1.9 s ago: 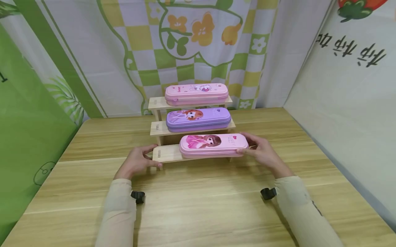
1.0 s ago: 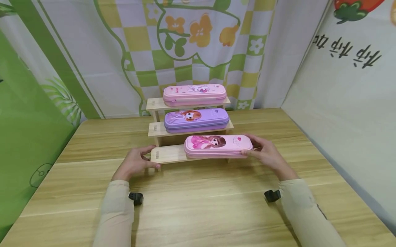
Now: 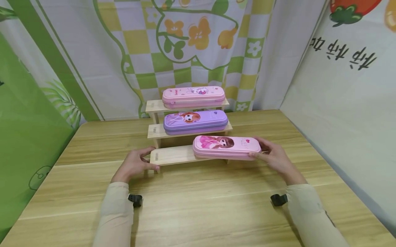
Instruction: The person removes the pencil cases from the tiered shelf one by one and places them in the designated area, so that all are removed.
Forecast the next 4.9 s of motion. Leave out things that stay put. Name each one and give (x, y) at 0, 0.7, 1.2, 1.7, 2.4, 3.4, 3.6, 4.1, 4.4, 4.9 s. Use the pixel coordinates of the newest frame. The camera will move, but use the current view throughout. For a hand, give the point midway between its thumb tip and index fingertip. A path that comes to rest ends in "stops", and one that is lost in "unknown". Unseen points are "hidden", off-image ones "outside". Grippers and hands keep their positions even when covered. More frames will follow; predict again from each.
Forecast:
pink pencil case with girl picture: (226, 146) (233, 147) (239, 148) (245, 147) (253, 148) (262, 148) (264, 148) (268, 147) (267, 147) (262, 147)
right hand: (254, 145) (260, 146) (266, 147) (271, 147) (280, 149) (290, 151) (291, 151) (293, 151) (292, 151) (285, 149)

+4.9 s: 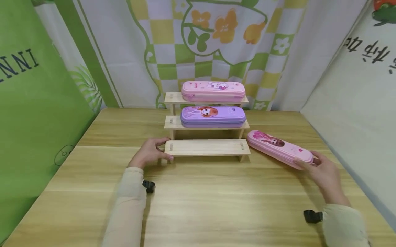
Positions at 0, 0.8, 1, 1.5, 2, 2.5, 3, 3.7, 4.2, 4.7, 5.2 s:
pink pencil case with girl picture: (279, 149) (266, 151) (263, 152) (258, 149) (253, 148) stops
right hand: (304, 154) (279, 157) (275, 157) (264, 155) (261, 154) (258, 152) (259, 147) (249, 120) (243, 114) (238, 114) (238, 115)

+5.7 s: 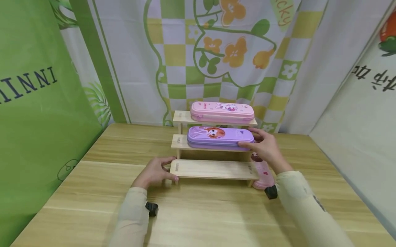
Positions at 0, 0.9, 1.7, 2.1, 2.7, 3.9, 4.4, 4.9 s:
purple pencil case with girl picture: (220, 138) (221, 138) (226, 138) (226, 138) (227, 138) (232, 137) (237, 138) (243, 139)
right hand: (246, 134) (247, 136) (252, 136) (252, 137) (253, 138) (260, 137) (264, 137) (270, 138)

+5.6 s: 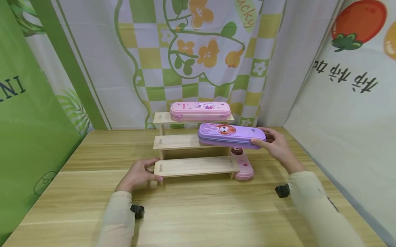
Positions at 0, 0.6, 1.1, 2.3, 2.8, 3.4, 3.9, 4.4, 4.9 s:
purple pencil case with girl picture: (232, 135) (243, 136) (252, 137) (267, 140) (273, 141) (273, 147) (275, 151) (275, 153) (268, 156)
right hand: (257, 133) (268, 135) (277, 137) (293, 142) (299, 144) (299, 149) (300, 153) (301, 155) (290, 160)

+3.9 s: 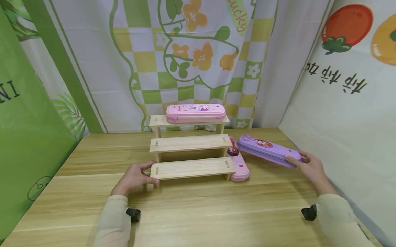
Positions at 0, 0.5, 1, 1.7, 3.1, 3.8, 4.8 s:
purple pencil case with girl picture: (269, 151) (270, 153) (263, 156) (251, 155) stops
right hand: (295, 153) (295, 155) (285, 160) (264, 163) (249, 132) (221, 110) (219, 110)

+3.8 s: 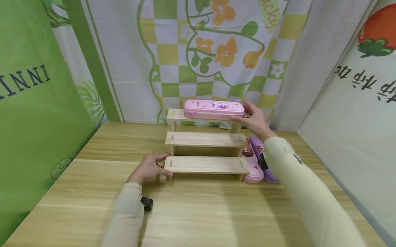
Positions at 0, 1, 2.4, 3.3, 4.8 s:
pink pencil case with small cartoon print: (214, 109) (214, 110) (227, 110) (234, 109) (248, 112)
right hand: (240, 109) (237, 109) (250, 109) (258, 110) (271, 113)

